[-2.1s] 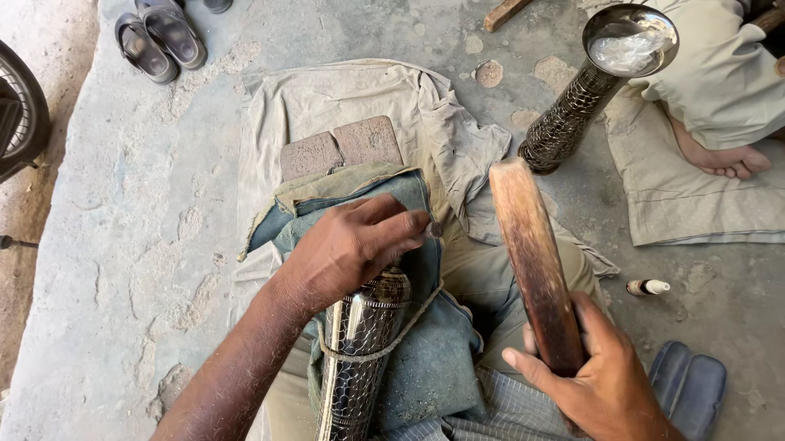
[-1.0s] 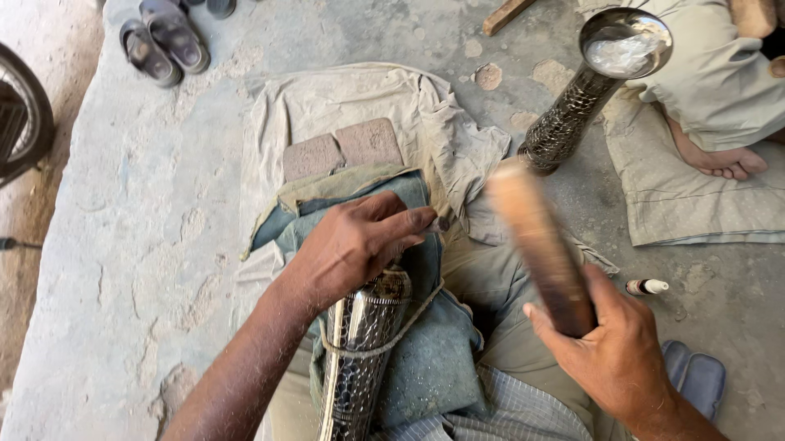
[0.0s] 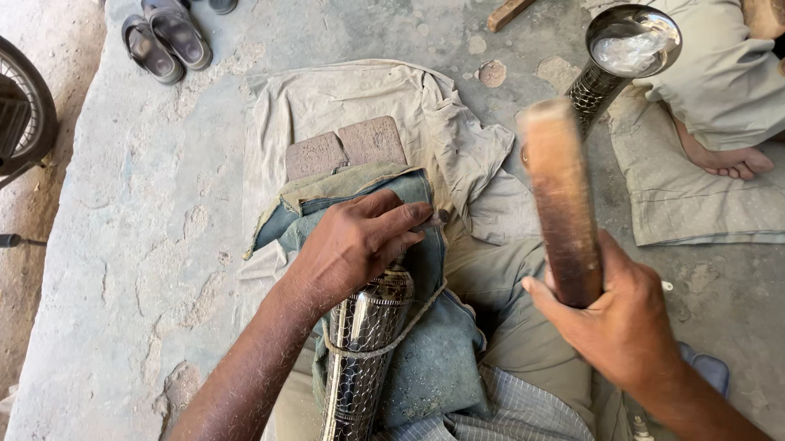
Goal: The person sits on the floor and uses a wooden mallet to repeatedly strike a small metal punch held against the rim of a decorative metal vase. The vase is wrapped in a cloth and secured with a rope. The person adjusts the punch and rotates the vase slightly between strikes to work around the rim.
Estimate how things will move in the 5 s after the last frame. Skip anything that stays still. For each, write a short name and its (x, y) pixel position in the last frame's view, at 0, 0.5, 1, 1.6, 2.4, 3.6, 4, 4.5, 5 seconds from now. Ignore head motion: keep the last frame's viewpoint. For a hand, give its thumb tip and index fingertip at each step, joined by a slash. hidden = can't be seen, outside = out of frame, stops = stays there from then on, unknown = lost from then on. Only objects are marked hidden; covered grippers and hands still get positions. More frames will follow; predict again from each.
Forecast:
wooden mallet stick: (565, 211) (514, 251) (568, 219) (511, 260) (544, 320) (510, 309) (524, 344) (536, 281) (527, 230)
small metal punch: (439, 217) (431, 223) (436, 221) (430, 231) (457, 242) (458, 247) (372, 238) (367, 240) (385, 241)
left hand: (415, 241)/(428, 209) (412, 243)/(425, 211) (414, 244)/(425, 211) (415, 248)/(429, 216) (432, 256)/(456, 237) (439, 247)/(457, 235) (387, 261)/(384, 230) (390, 260)/(376, 236) (395, 263)/(388, 229)
right hand: (524, 287)/(558, 262) (533, 298)/(556, 265) (545, 296)/(567, 266) (545, 314)/(565, 275) (501, 362)/(518, 338) (497, 359)/(520, 348) (498, 361)/(503, 338) (520, 356)/(529, 310) (561, 286)/(561, 238)

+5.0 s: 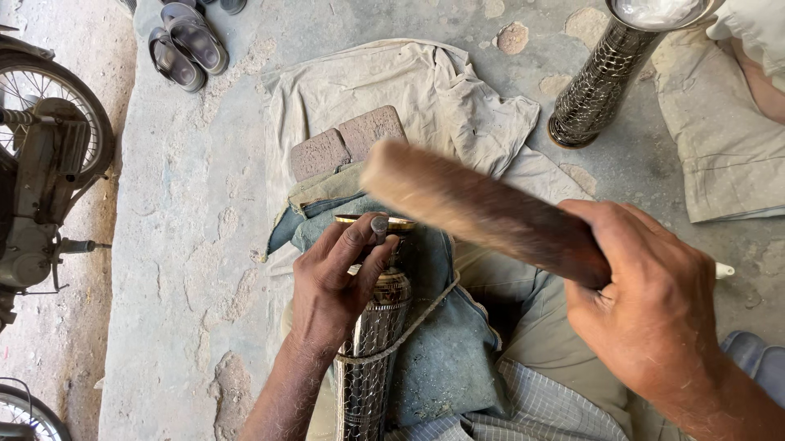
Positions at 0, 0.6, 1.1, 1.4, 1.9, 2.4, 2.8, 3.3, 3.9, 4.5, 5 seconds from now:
wooden mallet stick: (497, 220) (616, 151) (601, 164) (483, 240) (506, 257) (451, 387) (451, 387) (451, 387) (451, 387) (451, 387) (488, 352)
small metal punch: (378, 228) (383, 228) (389, 227) (394, 227) (404, 256) (294, 331) (331, 382) (305, 389) (415, 359) (400, 287) (386, 218)
engraved metal vase with brass rim: (372, 343) (372, 343) (372, 343) (372, 343) (372, 343) (372, 343) (365, 329) (381, 338) (374, 323) (355, 324) (361, 335)
left hand: (391, 250)/(379, 215) (392, 248)/(383, 215) (393, 249)/(386, 214) (396, 246)/(391, 215) (396, 257)/(404, 238) (308, 332)/(297, 321) (337, 376)/(330, 367) (324, 391)/(315, 382) (388, 374)/(398, 345) (347, 362)/(344, 344) (401, 248)/(391, 211)
right hand: (570, 268)/(566, 214) (551, 247)/(574, 213) (564, 262)/(590, 221) (557, 271)/(564, 220) (565, 308)/(573, 253) (529, 358)/(525, 318) (413, 213)/(415, 191) (463, 247)/(460, 220) (511, 321)/(503, 289) (513, 312)/(508, 284) (516, 306)/(517, 284)

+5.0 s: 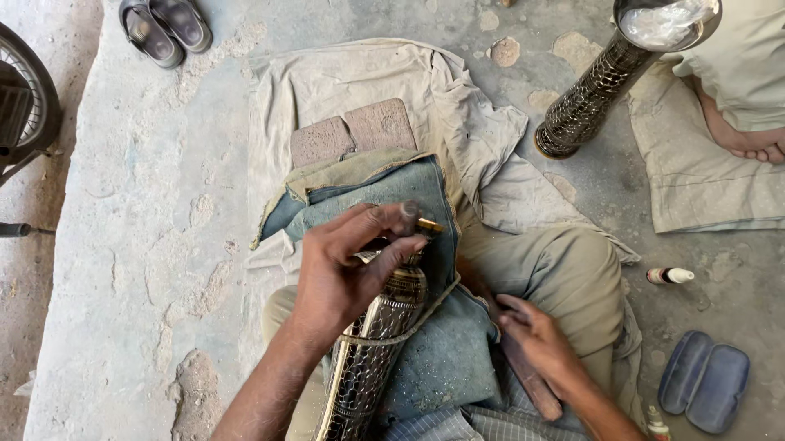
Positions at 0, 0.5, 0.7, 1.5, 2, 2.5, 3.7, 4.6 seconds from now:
wooden mallet stick: (513, 349) (595, 235) (585, 218) (541, 160) (640, 149) (602, 146) (578, 273) (555, 275)
small metal punch: (407, 216) (410, 217) (409, 217) (423, 221) (394, 224) (407, 214) (430, 223) (448, 231)
left hand: (420, 247)/(413, 209) (417, 245)/(413, 205) (417, 245)/(413, 203) (420, 246)/(420, 211) (411, 240)/(407, 206) (416, 245)/(410, 205) (425, 248)/(424, 215) (431, 251)/(453, 216)
right hand: (501, 317)/(501, 296) (578, 336)/(589, 274) (595, 318)/(616, 232) (576, 271)/(564, 186) (585, 287)/(603, 244) (566, 322)/(581, 203) (543, 322)/(554, 281) (544, 349)/(567, 290)

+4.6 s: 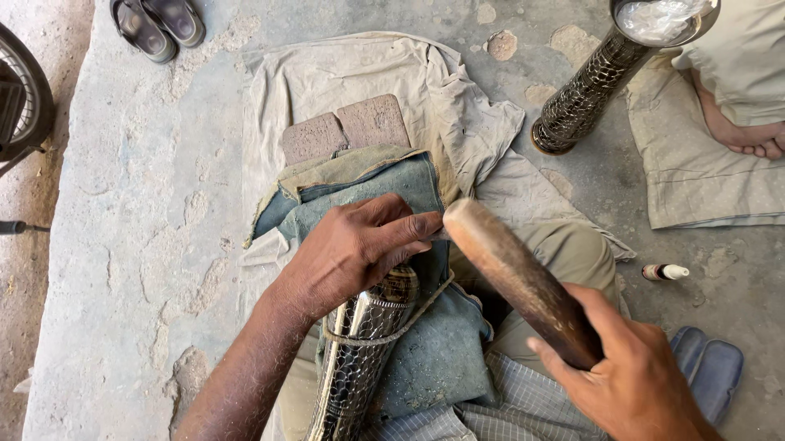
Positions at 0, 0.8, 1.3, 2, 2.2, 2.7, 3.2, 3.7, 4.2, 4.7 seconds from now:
wooden mallet stick: (527, 288) (548, 305) (539, 192) (670, 105) (535, 162) (537, 199) (582, 192) (525, 132) (496, 161) (497, 137)
small metal punch: (439, 232) (386, 210) (396, 209) (397, 209) (400, 208) (403, 212) (389, 213) (377, 196) (382, 205) (378, 197)
left hand: (423, 251)/(444, 216) (397, 242)/(391, 206) (401, 240)/(389, 196) (402, 240)/(391, 197) (403, 242)/(391, 198) (400, 242)/(402, 199) (398, 237)/(396, 206) (392, 231)/(376, 189) (396, 232)/(379, 191) (391, 231)/(371, 187)
right hand: (536, 347)/(559, 289) (530, 333)/(532, 294) (612, 242)/(597, 179) (586, 209)/(594, 158) (590, 206)/(576, 157) (619, 242)/(594, 178) (616, 245)/(626, 196) (599, 180)/(584, 133) (583, 167)/(550, 136) (580, 169)/(555, 134)

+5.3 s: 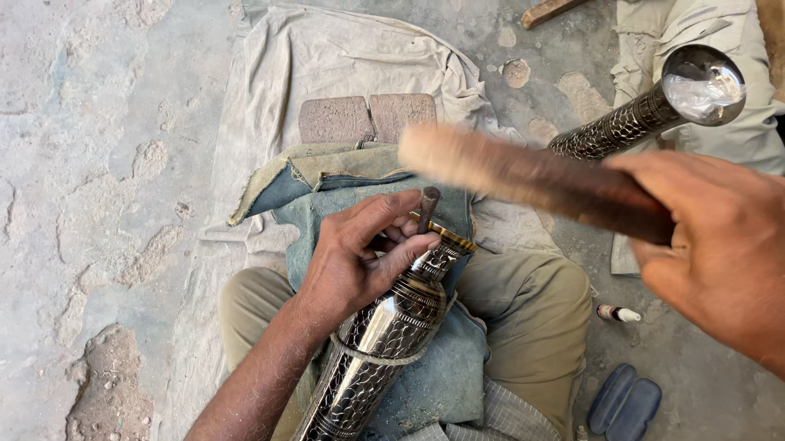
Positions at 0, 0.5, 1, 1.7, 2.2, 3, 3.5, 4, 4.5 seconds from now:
wooden mallet stick: (546, 184) (547, 189) (707, 190) (592, 242) (732, 210) (766, 217) (691, 234) (729, 255) (633, 276)
small metal punch: (427, 209) (431, 210) (466, 231) (463, 229) (471, 229) (469, 228) (469, 229) (483, 237) (485, 244)
left hand: (433, 247)/(424, 196) (431, 247)/(426, 199) (456, 260)/(460, 225) (453, 257)/(458, 216) (458, 256)/(466, 218) (458, 255)/(465, 215) (457, 255)/(465, 214) (470, 261)/(476, 231) (467, 264)/(481, 231)
right hand: (637, 226)/(615, 180) (636, 241)/(613, 190) (623, 298)/(649, 264) (616, 311)/(635, 236) (632, 293)/(666, 210) (646, 292)/(683, 235) (626, 295)/(665, 209) (613, 313)/(638, 271) (602, 361)/(639, 319)

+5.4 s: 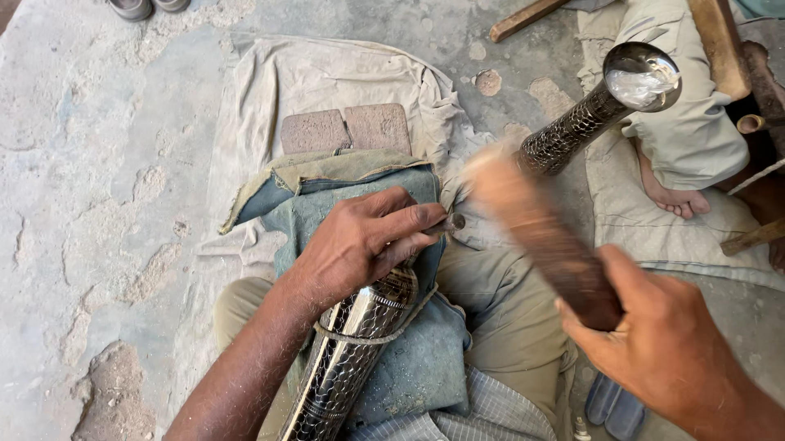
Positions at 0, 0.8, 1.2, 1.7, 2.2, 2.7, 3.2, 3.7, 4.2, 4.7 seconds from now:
wooden mallet stick: (548, 243) (543, 254) (677, 267) (537, 291) (637, 312) (480, 386) (480, 386) (537, 312) (596, 235) (592, 245)
small metal punch: (451, 223) (448, 219) (455, 228) (459, 235) (461, 240) (240, 334) (222, 430) (335, 242) (411, 203) (428, 218)
left hand: (431, 242)/(444, 212) (431, 244)/(440, 212) (440, 247)/(448, 220) (436, 249)/(452, 225) (442, 254)/(462, 228) (255, 337)/(247, 323) (251, 418)/(227, 396) (354, 267)/(339, 251) (410, 234)/(405, 195) (418, 241)/(425, 202)
right hand: (558, 311)/(593, 279) (548, 313)/(579, 280) (554, 329)/(584, 298) (531, 341)/(561, 303) (537, 331)/(563, 331) (478, 324)/(482, 296) (450, 220)/(432, 224) (462, 338)/(450, 307) (556, 315)/(587, 273) (592, 305)/(621, 267)

